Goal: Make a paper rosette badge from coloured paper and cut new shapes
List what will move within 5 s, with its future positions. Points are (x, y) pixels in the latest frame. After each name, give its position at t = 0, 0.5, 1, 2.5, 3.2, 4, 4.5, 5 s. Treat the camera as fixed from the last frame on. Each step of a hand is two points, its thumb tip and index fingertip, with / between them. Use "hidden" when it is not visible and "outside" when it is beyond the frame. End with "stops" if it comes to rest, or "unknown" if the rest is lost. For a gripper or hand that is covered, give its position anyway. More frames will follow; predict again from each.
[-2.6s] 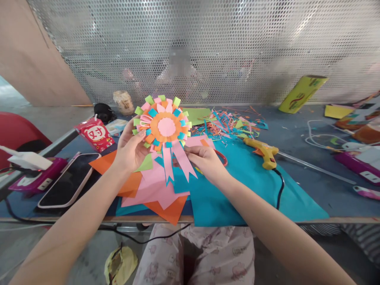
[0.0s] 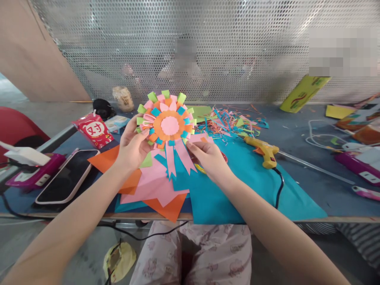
left hand: (149, 130)/(144, 113) (153, 133)/(148, 119) (158, 136)/(151, 122) (156, 133)/(149, 119) (156, 133)/(148, 116) (149, 130)/(143, 115) (151, 130)/(144, 116) (151, 130)/(140, 113)
right hand: (183, 143)/(182, 152) (184, 145)/(183, 148) (183, 147)/(185, 145) (181, 150)/(185, 149) (179, 151)/(183, 156) (183, 146)/(179, 149) stops

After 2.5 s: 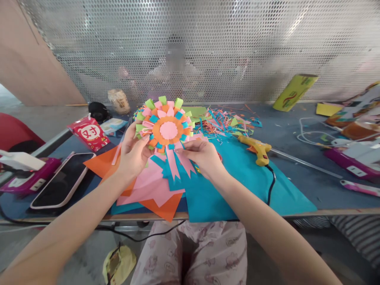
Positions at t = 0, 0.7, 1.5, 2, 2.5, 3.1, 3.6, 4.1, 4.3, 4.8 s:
multicoloured paper rosette with ribbon tails: (168, 131) (167, 132) (161, 127) (162, 128) (162, 127) (164, 136) (170, 149) stops
left hand: (150, 135)/(143, 121) (150, 134)/(142, 118) (143, 132)/(138, 117) (145, 132)/(138, 118) (145, 131)/(134, 115) unknown
right hand: (175, 151)/(180, 149) (173, 151)/(177, 156) (177, 146)/(174, 150) (178, 149)/(174, 151) (178, 147)/(175, 149) (176, 153)/(172, 154) (175, 160)/(175, 163) (180, 163)/(179, 167) (178, 161)/(179, 165) (176, 160)/(174, 162)

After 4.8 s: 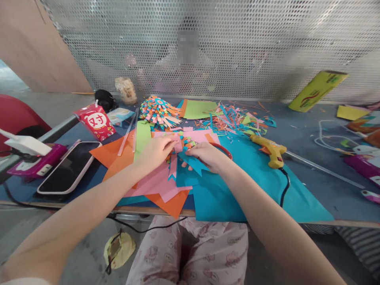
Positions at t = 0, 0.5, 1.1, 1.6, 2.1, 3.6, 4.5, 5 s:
multicoloured paper rosette with ribbon tails: (180, 146) (181, 145) (180, 145) (180, 145) (177, 147) (169, 125) (172, 124) (167, 123)
left hand: (176, 141)/(178, 145) (178, 142)/(181, 142) (182, 145)/(173, 154) (183, 142)/(176, 158) (172, 134)/(180, 139) (163, 123)/(145, 110) (165, 126)/(147, 116) (158, 121)/(142, 111)

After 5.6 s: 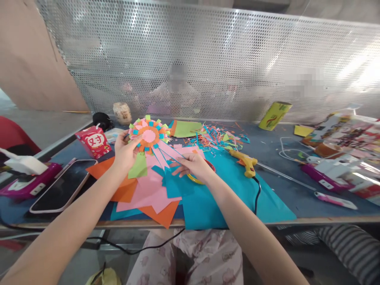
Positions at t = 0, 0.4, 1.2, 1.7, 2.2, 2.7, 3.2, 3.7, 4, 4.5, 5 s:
multicoloured paper rosette with ribbon tails: (149, 136) (153, 144) (155, 158) (152, 159) (152, 156) (152, 156) (153, 155) (153, 155) (153, 156) stops
yellow hot glue gun: (246, 161) (246, 161) (247, 160) (246, 156) (197, 168) (183, 162) (190, 169) (200, 167) (223, 156) (229, 158) (229, 158)
left hand: (142, 136)/(131, 132) (149, 143)/(138, 136) (170, 180)/(173, 175) (171, 172)/(172, 174) (167, 162)/(167, 164) (166, 157)/(165, 161) (166, 158)/(165, 162) (167, 156)/(168, 163) (168, 170)/(168, 168) (159, 165)/(165, 168) (161, 172)/(166, 172)
right hand: (176, 159)/(173, 161) (201, 157)/(196, 161) (234, 161)/(250, 165) (238, 158)/(250, 160) (206, 181)/(205, 170) (193, 171)/(189, 165) (204, 179)/(197, 173) (208, 179)/(209, 172) (220, 168)/(229, 163) (196, 168)/(194, 161) (177, 187)/(169, 182)

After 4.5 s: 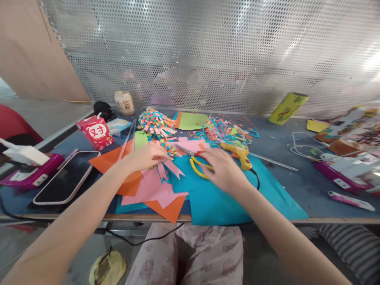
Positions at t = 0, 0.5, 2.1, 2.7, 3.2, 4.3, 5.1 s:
multicoloured paper rosette with ribbon tails: (160, 150) (160, 151) (162, 157) (164, 158) (157, 139) (156, 135) (160, 138)
left hand: (165, 159)/(171, 162) (167, 166)/(172, 166) (161, 156)/(153, 144) (161, 156)/(154, 139) (149, 134)/(136, 115) (148, 129)/(133, 111) (151, 132)/(141, 116)
right hand: (203, 163)/(201, 155) (183, 182)/(175, 176) (176, 168)/(179, 157) (175, 166)/(182, 155) (180, 160)/(186, 147) (181, 162)/(183, 162) (191, 149)/(190, 151)

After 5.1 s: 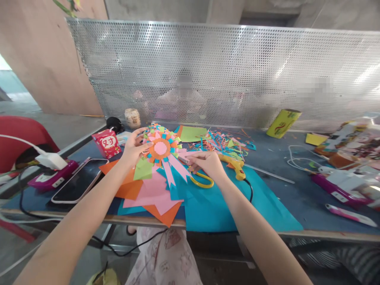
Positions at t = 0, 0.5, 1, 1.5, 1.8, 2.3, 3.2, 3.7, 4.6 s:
multicoloured paper rosette with ribbon tails: (160, 148) (170, 158) (172, 153) (174, 155) (174, 155) (175, 155) (169, 151) (168, 155) (168, 154)
left hand: (154, 143)/(146, 129) (163, 152)/(157, 138) (167, 153)/(164, 147) (170, 155)/(163, 150) (169, 153)/(164, 149) (167, 153)/(165, 150) (161, 150)/(159, 147) (162, 154)/(159, 151) (162, 152)/(159, 151)
right hand: (187, 158)/(187, 160) (177, 160)/(183, 153) (182, 154)/(188, 148) (178, 157)/(185, 155) (180, 154)/(187, 157) (181, 153)/(185, 155) (207, 169)/(200, 167) (198, 182)/(195, 184) (193, 184)/(191, 184)

